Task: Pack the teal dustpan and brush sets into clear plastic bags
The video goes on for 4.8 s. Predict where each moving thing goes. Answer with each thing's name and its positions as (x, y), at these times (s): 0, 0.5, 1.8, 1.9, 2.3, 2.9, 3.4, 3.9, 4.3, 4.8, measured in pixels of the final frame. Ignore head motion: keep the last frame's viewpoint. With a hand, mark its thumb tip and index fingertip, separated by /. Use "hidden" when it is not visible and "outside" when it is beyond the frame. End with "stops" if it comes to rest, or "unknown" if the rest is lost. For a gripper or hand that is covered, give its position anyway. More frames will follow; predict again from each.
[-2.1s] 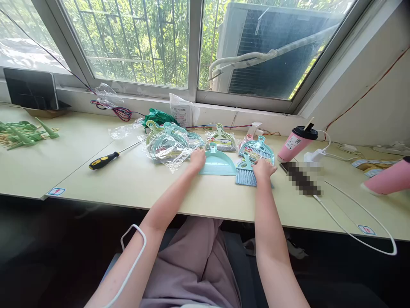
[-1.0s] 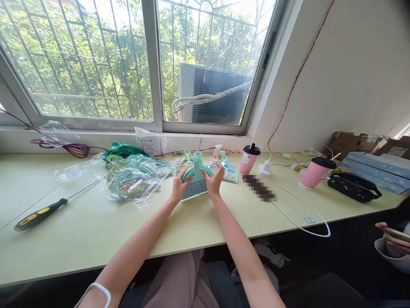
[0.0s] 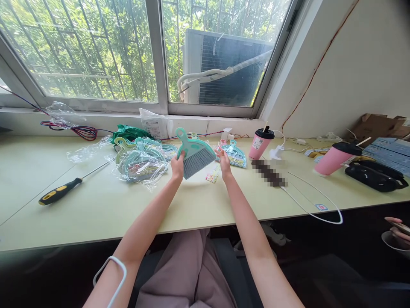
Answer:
teal dustpan: (194, 155) (195, 153) (203, 154) (203, 154) (201, 154) (203, 155) (204, 154) (201, 153) (206, 151) (215, 148)
teal hand brush: (195, 157) (196, 156) (203, 156) (204, 156) (202, 156) (204, 157) (204, 156) (202, 155) (207, 152) (215, 149)
colorful paper label: (212, 176) (218, 179) (208, 165) (208, 164) (212, 157) (208, 165) (207, 164) (204, 161) (209, 159) (217, 155)
clear plastic bag: (146, 169) (146, 169) (146, 169) (146, 169) (146, 169) (146, 169) (146, 169) (146, 169) (146, 169) (183, 162)
left hand: (184, 151)/(185, 157) (190, 157)/(187, 156) (205, 165)/(197, 153) (204, 164)/(196, 153) (194, 155)/(193, 153) (201, 159)/(197, 155) (203, 164)/(196, 154) (198, 163)/(193, 150) (182, 149)/(174, 144) (197, 175)/(209, 172)
right hand: (221, 148)/(215, 148) (214, 172)/(217, 167) (208, 154)/(213, 156) (207, 154)/(213, 156) (221, 149)/(220, 154) (207, 155)/(213, 159) (214, 153)/(224, 152) (205, 157)/(207, 157) (211, 156)/(214, 154) (220, 153)/(222, 150)

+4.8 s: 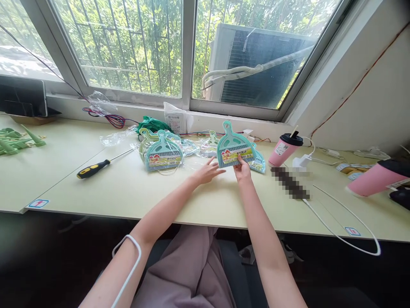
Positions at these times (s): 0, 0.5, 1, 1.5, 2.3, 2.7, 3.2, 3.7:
teal dustpan: (234, 148) (236, 150) (212, 163) (218, 155) (214, 155) (225, 146) (232, 145) (239, 143)
teal hand brush: (234, 149) (236, 150) (214, 164) (219, 156) (215, 157) (226, 148) (232, 146) (240, 145)
colorful paper label: (236, 155) (239, 156) (221, 167) (224, 161) (218, 162) (228, 155) (235, 153) (243, 154)
clear plastic bag: (200, 157) (201, 154) (196, 141) (189, 126) (203, 131) (223, 124) (231, 129) (238, 135)
left hand: (211, 172)/(224, 172) (206, 165)/(207, 155) (187, 146)/(188, 146) (187, 143)/(189, 142) (199, 145)/(202, 144) (212, 147)/(207, 137) (214, 151)/(216, 149) (218, 160)/(219, 160)
right hand: (238, 154)/(241, 150) (240, 154)/(243, 152) (221, 164)/(221, 160) (224, 158)/(227, 155) (218, 157)/(221, 155) (231, 153)/(232, 150) (236, 152)/(238, 148) (243, 151)/(246, 148)

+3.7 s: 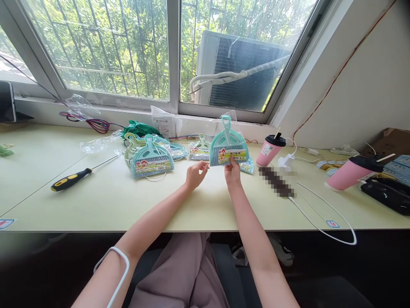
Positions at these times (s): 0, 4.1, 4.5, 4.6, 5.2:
teal dustpan: (228, 146) (194, 184) (209, 155) (214, 153) (213, 152)
teal hand brush: (229, 148) (194, 184) (209, 158) (215, 155) (214, 154)
colorful paper label: (232, 157) (207, 184) (217, 166) stops
clear plastic bag: (226, 139) hidden (204, 139) (209, 137) (210, 140)
right hand: (232, 154)/(235, 151) (201, 172)/(200, 169) (218, 158)/(220, 156) (224, 156)/(225, 154) (225, 157)/(224, 155)

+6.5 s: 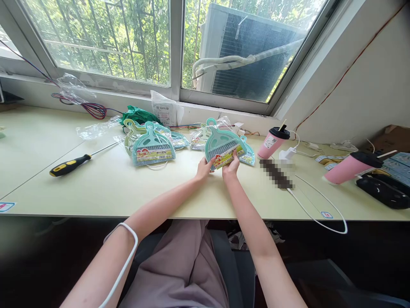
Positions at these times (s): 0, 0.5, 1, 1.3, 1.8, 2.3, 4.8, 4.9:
teal dustpan: (222, 145) (222, 144) (212, 145) (212, 144) (213, 145) (222, 145) (211, 148) (219, 146)
teal hand brush: (223, 146) (222, 147) (213, 147) (214, 146) (214, 147) (223, 148) (211, 150) (220, 147)
colorful paper label: (227, 157) (227, 155) (220, 154) (220, 152) (222, 152) (230, 155) (216, 157) (224, 156)
clear plastic bag: (217, 135) (215, 133) (209, 135) (210, 134) (210, 135) (219, 139) (212, 143) (220, 142)
left hand: (217, 156)/(213, 158) (220, 155)/(212, 137) (218, 153)/(219, 145) (227, 160)/(229, 156) (216, 163)/(232, 159) (221, 168)/(235, 164) unknown
right hand: (237, 149)/(232, 148) (233, 148)/(231, 149) (222, 147)/(221, 150) (223, 149)/(221, 152) (224, 149)/(222, 149) (234, 150)/(231, 148) (220, 149)/(217, 148) (231, 149)/(227, 147)

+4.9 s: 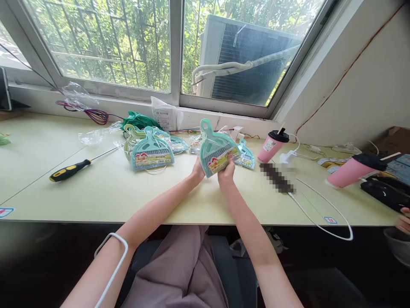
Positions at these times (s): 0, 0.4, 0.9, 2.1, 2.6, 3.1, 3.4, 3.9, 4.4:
teal dustpan: (218, 150) (234, 151) (237, 152) (214, 149) (215, 149) (215, 150) stops
teal hand brush: (218, 151) (234, 153) (238, 154) (214, 150) (215, 151) (216, 151) stops
colorful paper label: (222, 160) (236, 161) (240, 162) (216, 157) (217, 156) (219, 156) stops
clear plastic bag: (218, 146) (234, 153) (238, 154) (215, 151) (216, 151) (216, 152) stops
right hand: (230, 154)/(226, 151) (244, 159)/(241, 157) (248, 160)/(242, 159) (218, 158)/(226, 157) (221, 158)/(226, 156) (220, 158)/(226, 154) stops

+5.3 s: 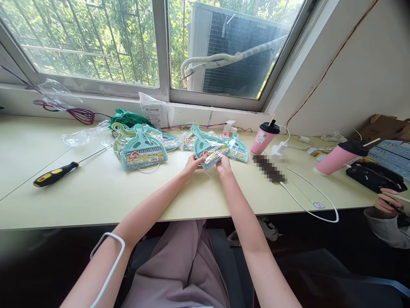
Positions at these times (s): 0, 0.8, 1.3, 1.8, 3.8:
teal dustpan: (209, 145) (206, 145) (205, 144) (191, 140) (208, 147)
teal hand brush: (210, 147) (207, 147) (206, 146) (191, 142) (208, 148)
colorful paper label: (214, 152) (210, 152) (209, 151) (193, 147) (207, 154)
clear plastic bag: (211, 148) (208, 148) (207, 147) (192, 143) (208, 148)
left hand: (208, 158)/(205, 155) (203, 156)/(201, 154) (201, 156)/(199, 153) (180, 151)/(177, 149) (193, 155)/(194, 142)
right hand: (216, 153)/(219, 151) (210, 155)/(216, 148) (211, 153)/(215, 149) (211, 152)/(213, 140) (217, 151)/(220, 151)

